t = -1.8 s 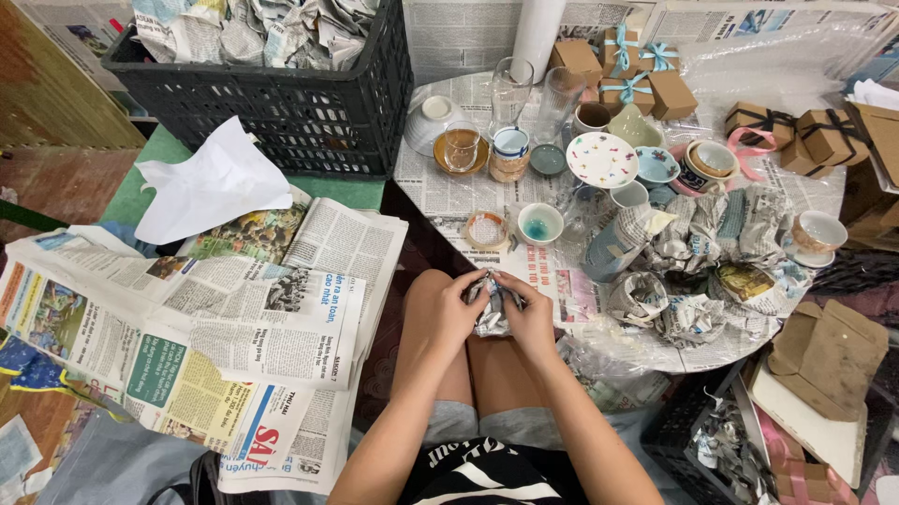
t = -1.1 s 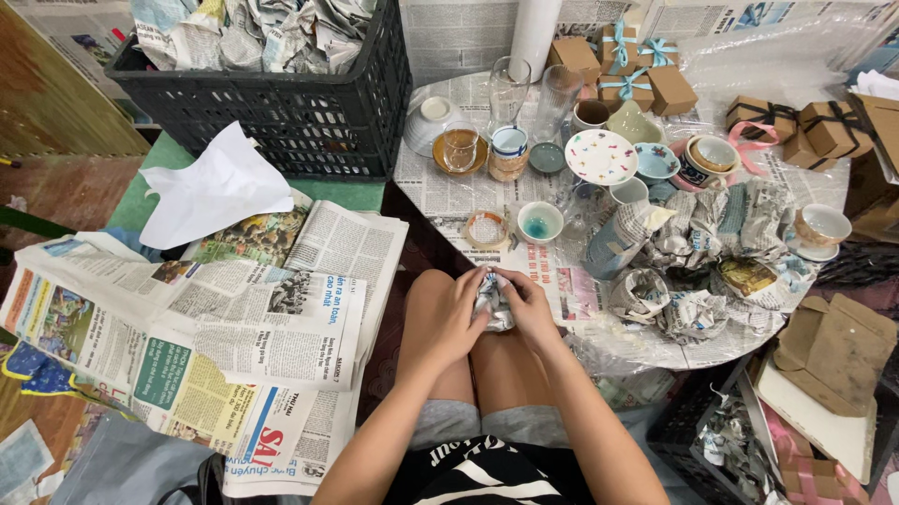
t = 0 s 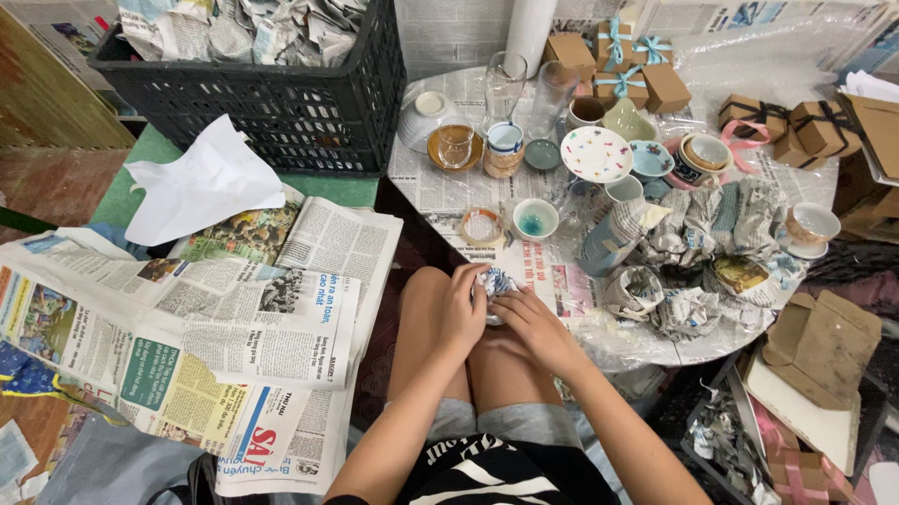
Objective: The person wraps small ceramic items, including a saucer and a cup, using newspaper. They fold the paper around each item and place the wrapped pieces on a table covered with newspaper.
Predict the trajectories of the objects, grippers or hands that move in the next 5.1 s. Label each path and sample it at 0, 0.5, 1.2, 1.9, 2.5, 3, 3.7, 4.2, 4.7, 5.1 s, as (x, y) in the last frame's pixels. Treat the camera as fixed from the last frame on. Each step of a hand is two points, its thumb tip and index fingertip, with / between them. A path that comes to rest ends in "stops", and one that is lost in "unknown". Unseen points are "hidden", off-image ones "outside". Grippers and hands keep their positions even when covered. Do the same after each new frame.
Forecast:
newspaper-wrapped cup with blue print: (494, 290) (493, 304) (496, 302) (493, 304) (536, 294) (569, 282) (583, 284) stops
left hand: (479, 282)/(485, 267) (484, 277)/(498, 277) (481, 283)/(484, 255) (488, 291)/(483, 269) (516, 289)/(518, 267) (549, 275)/(550, 262) (565, 274)/(555, 258) (525, 225)/(525, 215) (557, 163)/(550, 157) (561, 158)/(557, 158)
right hand: (501, 342)/(496, 310) (485, 339)/(483, 298) (521, 283)/(515, 270) (506, 294)/(501, 275) (545, 309)/(558, 279) (588, 304)/(590, 296) (588, 309)/(600, 321) (552, 253)/(556, 244) (617, 163)/(630, 151) (613, 164)/(626, 168)

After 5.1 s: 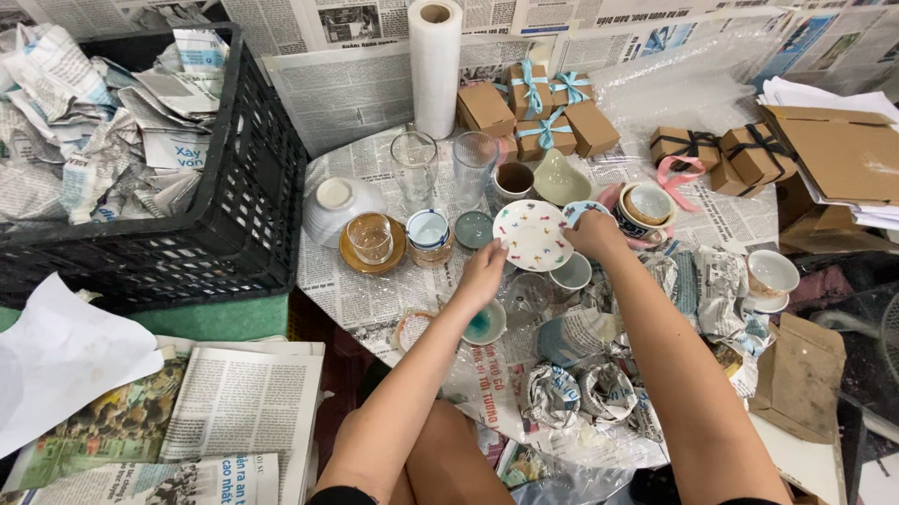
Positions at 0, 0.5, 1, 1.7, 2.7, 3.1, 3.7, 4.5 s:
white saucer with colorful pattern: (534, 236) (513, 221) (459, 326) (468, 319) (422, 337) (416, 343) (418, 352) (418, 352)
small newspaper sheet with blue headline: hidden hidden hidden hidden hidden hidden (146, 167) outside
left hand: (504, 246)/(499, 238) (454, 249)/(460, 229) (423, 327)/(421, 301) (436, 316)/(423, 291) (381, 339)/(381, 322) (275, 316)/(263, 296) (194, 220)/(181, 193) outside/(426, 498)
right hand: (563, 233)/(578, 233) (559, 222)/(573, 214) (489, 352)/(496, 346) (495, 347)/(502, 340) (452, 353)/(459, 347) (450, 363)/(462, 359) (404, 358)/(410, 353) outside/(453, 442)

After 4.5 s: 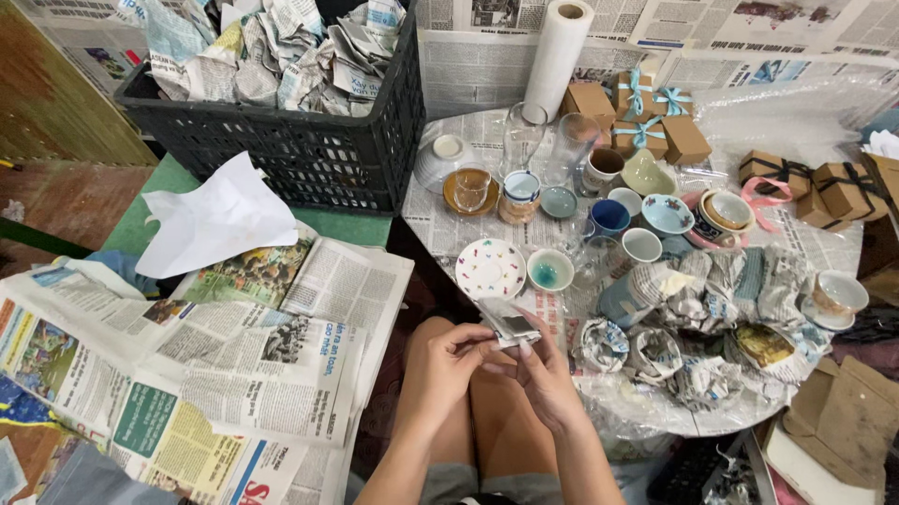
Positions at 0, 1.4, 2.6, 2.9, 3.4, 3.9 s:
small newspaper sheet with blue headline: (508, 324) (527, 360) (527, 378) (527, 381) (528, 343) (476, 372)
left hand: (491, 343)/(493, 334) (469, 356)/(476, 343) (489, 376)/(485, 370) (486, 370)/(482, 371) (436, 353)/(432, 356) (388, 382)/(386, 383)
right hand: (519, 344)/(517, 310) (541, 389)/(580, 414) (553, 394)/(548, 366) (527, 423)/(531, 389) (613, 376)/(602, 364) (565, 407)/(564, 398)

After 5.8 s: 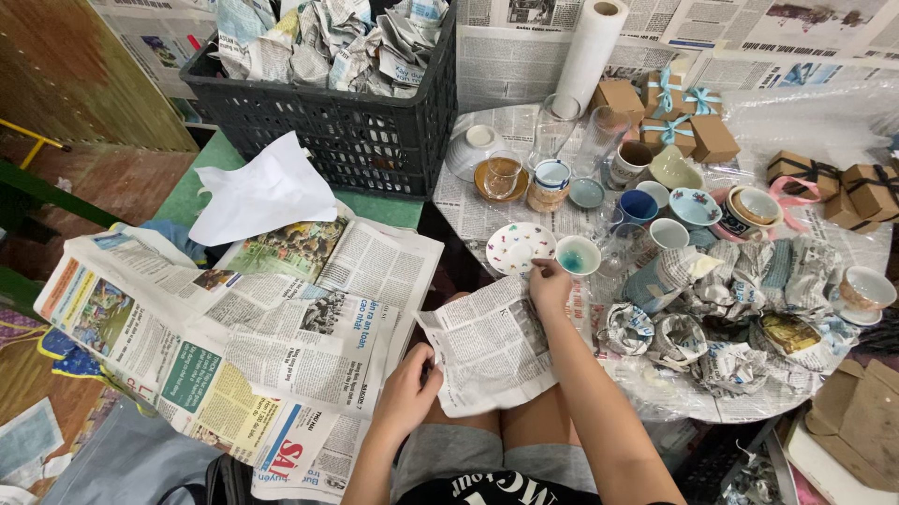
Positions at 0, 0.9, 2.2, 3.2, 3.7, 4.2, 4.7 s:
white saucer with colorful pattern: (521, 250) (548, 256) (574, 347) (526, 341) stops
small newspaper sheet with blue headline: (487, 345) (495, 356) (521, 326) (512, 353) (515, 350) (523, 349) (524, 350)
left hand: (440, 369)/(431, 367) (435, 364)/(426, 359) (506, 341)/(504, 343) (440, 334)/(465, 329) (510, 340)/(490, 311) (548, 371)/(524, 333) (519, 355)/(513, 351)
right hand: (535, 268)/(535, 261) (574, 272)/(568, 260) (587, 342)/(578, 327) (554, 337)/(565, 322) (554, 341)/(558, 335) stops

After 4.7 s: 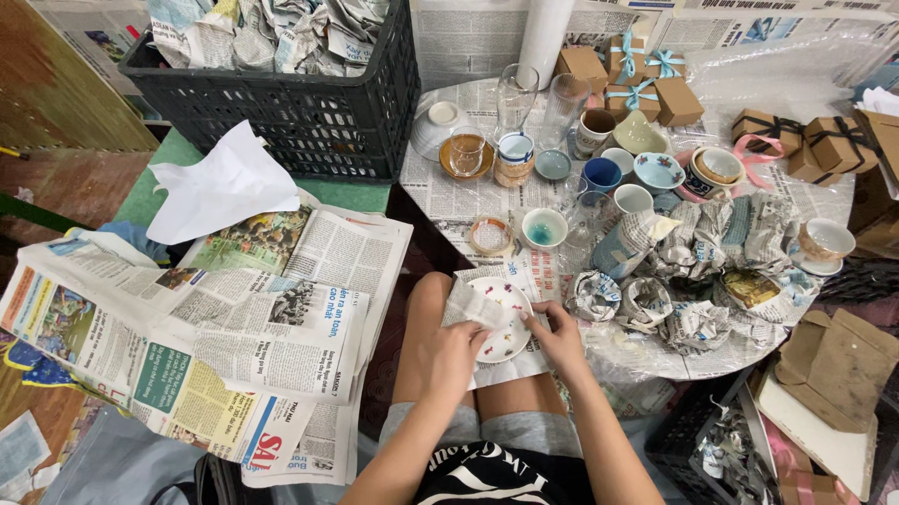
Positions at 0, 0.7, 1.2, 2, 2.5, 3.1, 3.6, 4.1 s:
white saucer with colorful pattern: (496, 320) (507, 319) (507, 320) (500, 313) (486, 226) stops
small newspaper sheet with blue headline: (494, 327) (502, 326) (503, 326) (459, 325) (435, 294) (427, 288) (449, 289) (472, 293)
white cup with turquoise inside: (544, 229) (544, 229) (544, 229) (544, 229) (544, 229) (544, 229) (546, 230) (590, 237)
left hand: (487, 331)/(482, 328) (512, 298)/(502, 291) (517, 295)/(508, 293) (396, 310)/(392, 304) (387, 309)/(379, 305) (392, 309)/(388, 304) (443, 328)/(435, 319) (504, 326)/(495, 318)
right hand: (524, 319)/(528, 311) (544, 310)/(535, 314) (540, 316)/(539, 313) (536, 301)/(538, 296) (513, 241)/(514, 249) (509, 234)/(506, 243) (548, 240)/(527, 250) (590, 259)/(567, 272)

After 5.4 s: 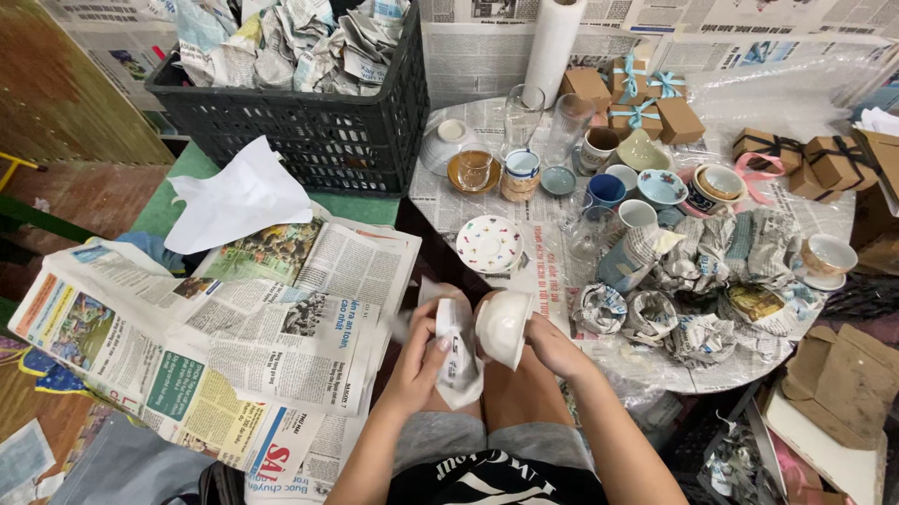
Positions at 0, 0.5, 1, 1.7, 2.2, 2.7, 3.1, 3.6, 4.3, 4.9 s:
small newspaper sheet with blue headline: (454, 346) (463, 345) (490, 332) (498, 298) (516, 347) (505, 355) (502, 345) (508, 350) (510, 347) (506, 333)
white cup with turquoise inside: (506, 328) (535, 368) (564, 354) (558, 351) (573, 336) (512, 335) (507, 339) (505, 343) (508, 339) (512, 328)
left hand: (447, 338)/(451, 332) (466, 308)/(477, 309) (489, 296)/(468, 253) (471, 283)/(448, 249) (473, 283)/(468, 274) (477, 287)/(466, 280) (480, 309)/(475, 297) (489, 328)/(493, 314) (489, 325)/(493, 311) (475, 314)/(474, 311)
right hand: (523, 323)/(503, 322) (518, 356)/(500, 334) (558, 345)/(537, 356) (575, 350)/(563, 358) (583, 340)/(571, 351) (531, 333)/(534, 337) (524, 339)/(533, 334) (537, 337)/(541, 331) (551, 347)/(565, 327) (537, 328)/(540, 334)

